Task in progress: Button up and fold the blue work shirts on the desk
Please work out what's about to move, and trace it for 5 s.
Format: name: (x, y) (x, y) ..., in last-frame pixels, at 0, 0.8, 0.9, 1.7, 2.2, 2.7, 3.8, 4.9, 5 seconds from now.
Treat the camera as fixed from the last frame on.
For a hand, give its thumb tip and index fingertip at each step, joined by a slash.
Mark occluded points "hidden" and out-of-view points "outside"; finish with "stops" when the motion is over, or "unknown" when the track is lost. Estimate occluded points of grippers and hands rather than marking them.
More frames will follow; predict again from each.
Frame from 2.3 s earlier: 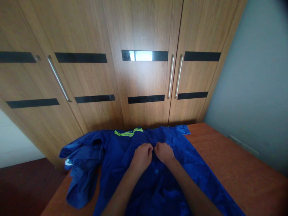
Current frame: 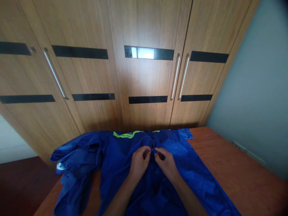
left hand: (149, 152)/(152, 152) (151, 154)/(155, 154) (153, 155)/(156, 155) (152, 154)/(152, 154) (153, 156)/(152, 157) (152, 159)/(153, 160) (151, 148)/(155, 148) (147, 149)/(147, 149) (145, 144)/(145, 145)
right hand: (156, 155)/(152, 152) (155, 154)/(154, 155) (154, 155)/(154, 155) (156, 157)/(154, 153) (156, 154)/(154, 156) (157, 154)/(158, 160) (159, 154)/(155, 151) (153, 155)/(151, 150) (155, 149)/(151, 146)

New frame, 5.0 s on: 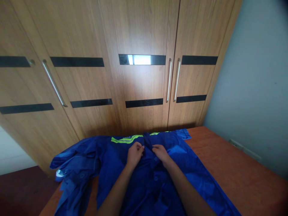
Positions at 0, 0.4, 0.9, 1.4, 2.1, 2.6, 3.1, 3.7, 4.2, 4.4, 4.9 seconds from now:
blue work shirt with reflective stripes: (153, 182) (152, 175) (155, 182) (151, 189) (149, 191) (149, 192) (146, 195) (149, 192) stops
left hand: (143, 147)/(143, 148) (143, 119)/(142, 118) (147, 147)/(147, 147) (142, 172)/(142, 173) (143, 168)/(144, 167) (144, 171)/(147, 168) (144, 166)/(144, 168) (148, 170)/(148, 168) (145, 166)/(145, 167) (145, 168)/(145, 168) (148, 171)/(149, 169)
right hand: (153, 151)/(149, 149) (156, 127)/(152, 121) (154, 143)/(151, 135) (151, 177)/(142, 168) (152, 174)/(146, 165) (151, 178)/(144, 166) (147, 184)/(142, 166) (151, 171)/(148, 169) (149, 171)/(148, 170) (149, 172)/(147, 170) (151, 165)/(152, 171)

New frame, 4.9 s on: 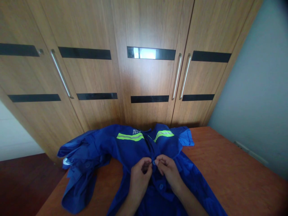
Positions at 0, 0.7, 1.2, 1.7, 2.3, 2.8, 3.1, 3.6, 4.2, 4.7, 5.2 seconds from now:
blue work shirt with reflective stripes: (154, 186) (155, 185) (156, 183) (156, 186) (156, 184) (156, 180) stops
left hand: (153, 165)/(154, 164) (153, 161)/(154, 168) (146, 153)/(156, 148) (140, 169)/(145, 167) (152, 152)/(150, 147) (149, 128)/(148, 132) (151, 130)/(151, 130) (153, 146)/(154, 145) (149, 139)/(148, 140) (146, 146)/(148, 145) (148, 150)/(152, 148)
right hand: (155, 160)/(156, 165) (155, 138)/(152, 134) (161, 150)/(157, 147) (167, 151)/(163, 151) (164, 151)/(163, 150) (157, 131)/(158, 134) (156, 133)/(155, 131) (155, 136)/(156, 137) (150, 144)/(150, 143) (149, 148)/(150, 145) (151, 151)/(149, 146)

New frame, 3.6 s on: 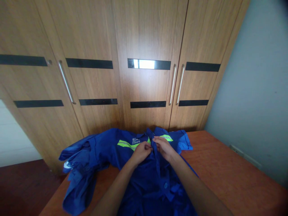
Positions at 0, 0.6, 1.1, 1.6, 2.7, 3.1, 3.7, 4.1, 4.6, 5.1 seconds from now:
left hand: (151, 149)/(152, 149) (147, 142)/(146, 144) (145, 149)/(147, 148) (146, 153)/(150, 151) (148, 152)/(148, 152) (148, 154)/(149, 154) (150, 158)/(155, 158) (146, 142)/(148, 140) (150, 138)/(149, 137) (144, 140)/(143, 140)
right hand: (152, 139)/(154, 140) (148, 147)/(148, 146) (148, 151)/(148, 148) (149, 154)/(147, 149) (150, 151)/(150, 153) (151, 151)/(151, 155) (148, 143)/(147, 143) (153, 142)/(152, 143) (153, 143)/(152, 139) (155, 142)/(154, 137)

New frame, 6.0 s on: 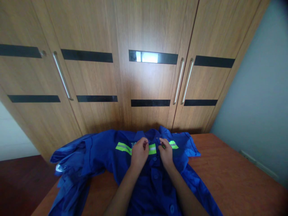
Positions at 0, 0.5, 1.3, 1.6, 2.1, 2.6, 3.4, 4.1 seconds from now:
left hand: (148, 144)/(150, 144) (147, 144)/(149, 144) (147, 144)/(150, 143) (148, 145)/(152, 144) (148, 144)/(150, 144) (149, 144)/(151, 145) (151, 148)/(154, 149) (142, 140)/(142, 135)
right hand: (160, 146)/(158, 141) (156, 151)/(151, 145) (152, 146)/(149, 144) (151, 147)/(150, 143) (152, 148)/(150, 144) (154, 144)/(152, 146) (154, 144)/(155, 150) (156, 135)/(154, 135)

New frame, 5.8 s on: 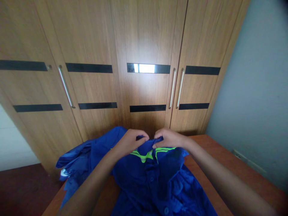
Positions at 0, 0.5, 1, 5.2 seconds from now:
blue work shirt with reflective stripes: (154, 186) (156, 191) (156, 191) (154, 207)
left hand: (148, 140)/(151, 143) (140, 169)/(139, 172) (132, 174)/(136, 167) outside/(101, 209)
right hand: (154, 151)/(156, 150) (156, 161)/(155, 160) (171, 158)/(164, 151) (153, 201)/(148, 184)

